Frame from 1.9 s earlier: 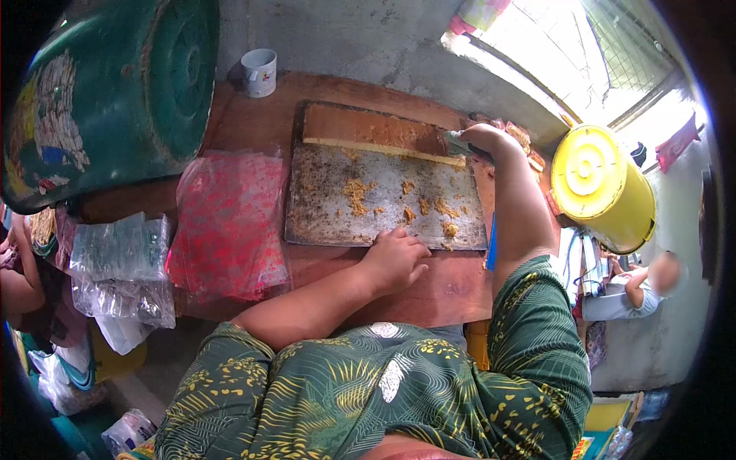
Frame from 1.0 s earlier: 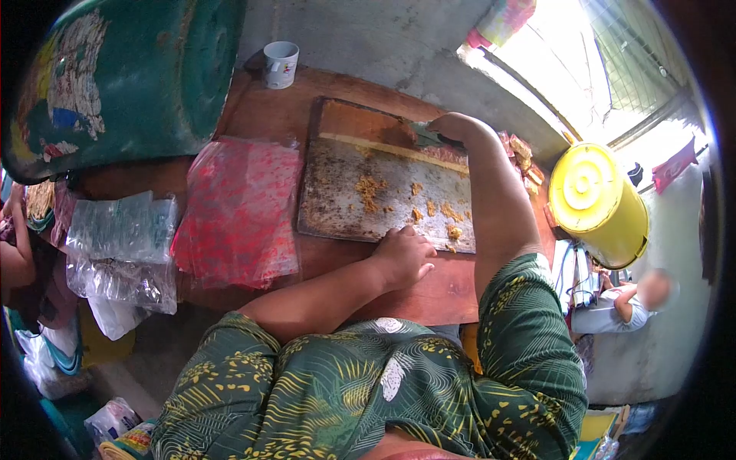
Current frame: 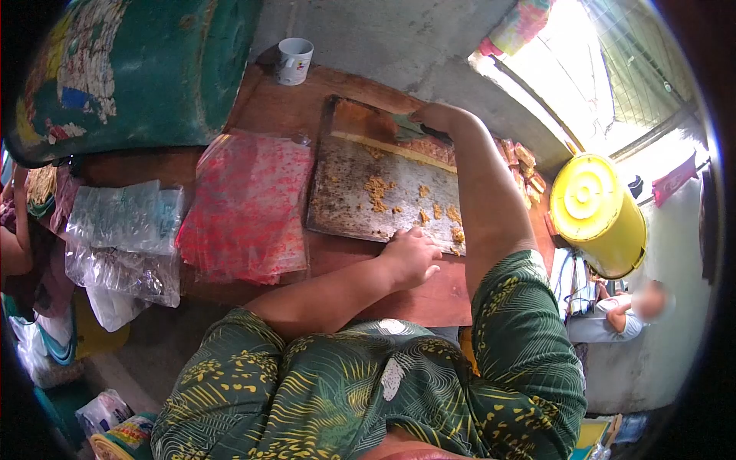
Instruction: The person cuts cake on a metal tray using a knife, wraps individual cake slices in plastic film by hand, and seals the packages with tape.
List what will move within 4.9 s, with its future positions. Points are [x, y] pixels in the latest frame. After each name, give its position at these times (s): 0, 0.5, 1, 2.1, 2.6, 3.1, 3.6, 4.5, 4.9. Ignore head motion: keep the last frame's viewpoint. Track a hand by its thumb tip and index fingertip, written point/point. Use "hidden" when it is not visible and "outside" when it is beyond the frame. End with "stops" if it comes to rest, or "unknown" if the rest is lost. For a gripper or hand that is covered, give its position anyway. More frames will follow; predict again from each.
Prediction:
knife with wrapped handle: [409, 125] [392, 121] [381, 119] [362, 111] [364, 125] [378, 131] [382, 142] [552, 270] [543, 275]
right hand: [406, 118]/[420, 131] [387, 112]/[400, 126] [378, 108]/[392, 122] [368, 116]/[367, 104] [371, 132]/[370, 123] [388, 143]/[383, 124] [395, 158]/[387, 134] [553, 281]/[559, 269] [544, 240]/[558, 235]

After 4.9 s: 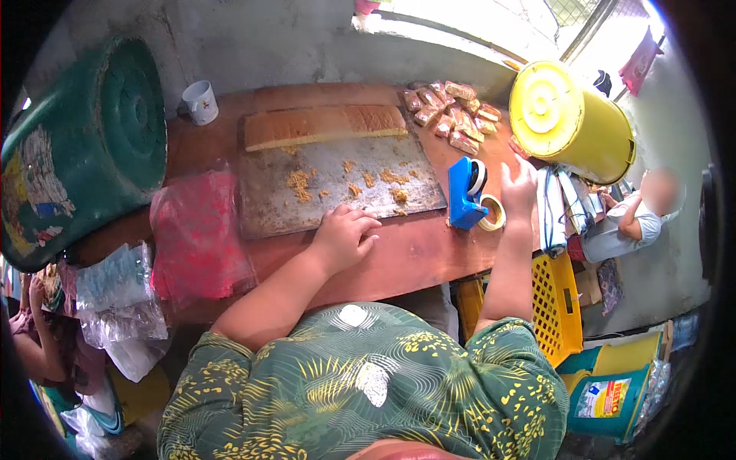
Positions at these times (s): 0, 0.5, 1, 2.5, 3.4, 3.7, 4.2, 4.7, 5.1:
single cake slice: [398, 120] [398, 118] [399, 116] [451, 203] [444, 223] [442, 225] [437, 228] [353, 276] [368, 288]
clear plastic film sheet: hidden hidden hidden hidden [196, 240] [196, 243] [340, 282] [349, 272] [352, 266]
left hand: [373, 240]/[375, 225] [376, 240]/[376, 224] [377, 238]/[376, 223] [223, 235]/[211, 220] [205, 247]/[198, 254] [198, 246]/[197, 241] [363, 301]/[361, 275] [331, 294]/[312, 255] [329, 246]/[315, 209]
right hand: [502, 167]/[517, 156] [396, 102]/[407, 107] [401, 98]/[408, 102] [461, 209]/[443, 193] [449, 222]/[438, 206] [448, 222]/[439, 206] [437, 228]/[437, 205] [365, 271]/[357, 240] [372, 309]/[361, 289]

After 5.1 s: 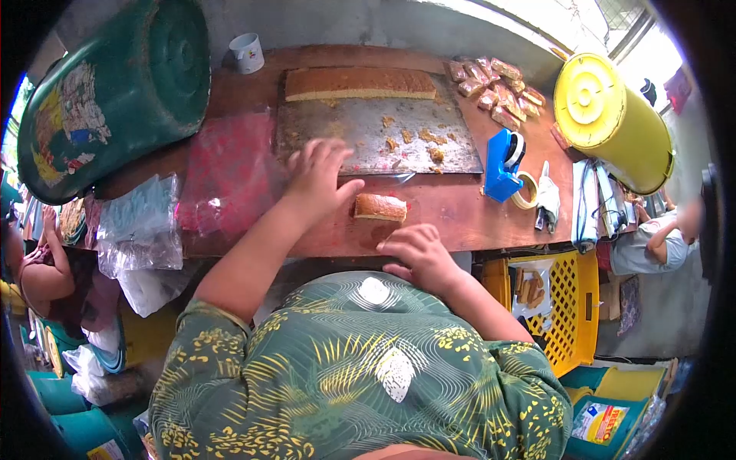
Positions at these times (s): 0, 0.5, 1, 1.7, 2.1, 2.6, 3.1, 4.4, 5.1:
single cake slice: [381, 208] [381, 208] [381, 208] [396, 215] [394, 214] [388, 217] [389, 218] [398, 221] [396, 224]
clear plastic film sheet: [378, 213] [393, 215] [397, 203] [396, 214] [395, 213] [389, 218] [388, 219] [396, 222] [395, 224]
left hand: [358, 191]/[349, 153] [378, 187]/[378, 165] [386, 190]/[391, 179] [385, 218]/[398, 185] [362, 211]/[369, 204] [353, 215]/[345, 212] [353, 228]/[357, 222] [402, 245]/[402, 198] [397, 238]/[402, 199]
right hand: [393, 262]/[385, 237] [409, 263]/[401, 255] [415, 226]/[417, 220] [404, 220]/[411, 215] [420, 209]/[417, 209] [419, 221]/[428, 216] [422, 234]/[414, 224] [521, 175]/[520, 171] [447, 223]/[449, 222]

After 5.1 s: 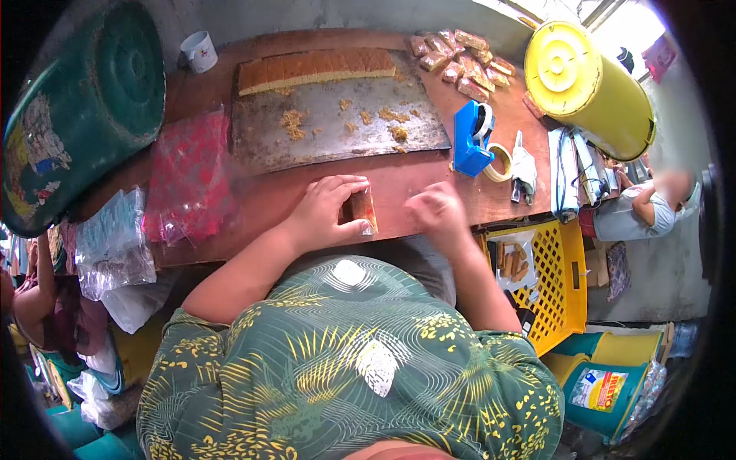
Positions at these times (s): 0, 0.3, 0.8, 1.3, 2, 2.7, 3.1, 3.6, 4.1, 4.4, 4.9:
single cake slice: [363, 209] [361, 208] [374, 209] [380, 213] [430, 174] [515, 79] stops
clear plastic film sheet: [363, 209] [361, 208] [374, 209] [380, 213] [430, 174] [515, 79] stops
small group of cake slices: [379, 63] [379, 63] [379, 63] [379, 63] [379, 63] [379, 63] [379, 63] [358, 63] [363, 64] [381, 60] [391, 62]
left hand: [361, 226]/[364, 184] [350, 219]/[363, 184] [359, 221]/[361, 195] [362, 226]/[364, 204] [370, 225]/[377, 198] [139, 428]/[136, 413] [374, 184]/[383, 171] [368, 195]/[380, 172] [371, 195]/[380, 174] [377, 194]/[386, 173] [378, 195]/[385, 176]
right hand: [414, 204]/[417, 203] [362, 220]/[368, 191] [482, 137]/[475, 145] [444, 176]/[441, 181] [430, 190]/[438, 178] [416, 111]/[424, 103] [362, 62]/[370, 56] [336, 50]/[350, 46] [340, 49]/[357, 46] [359, 55]/[377, 46] [374, 71]/[385, 48]

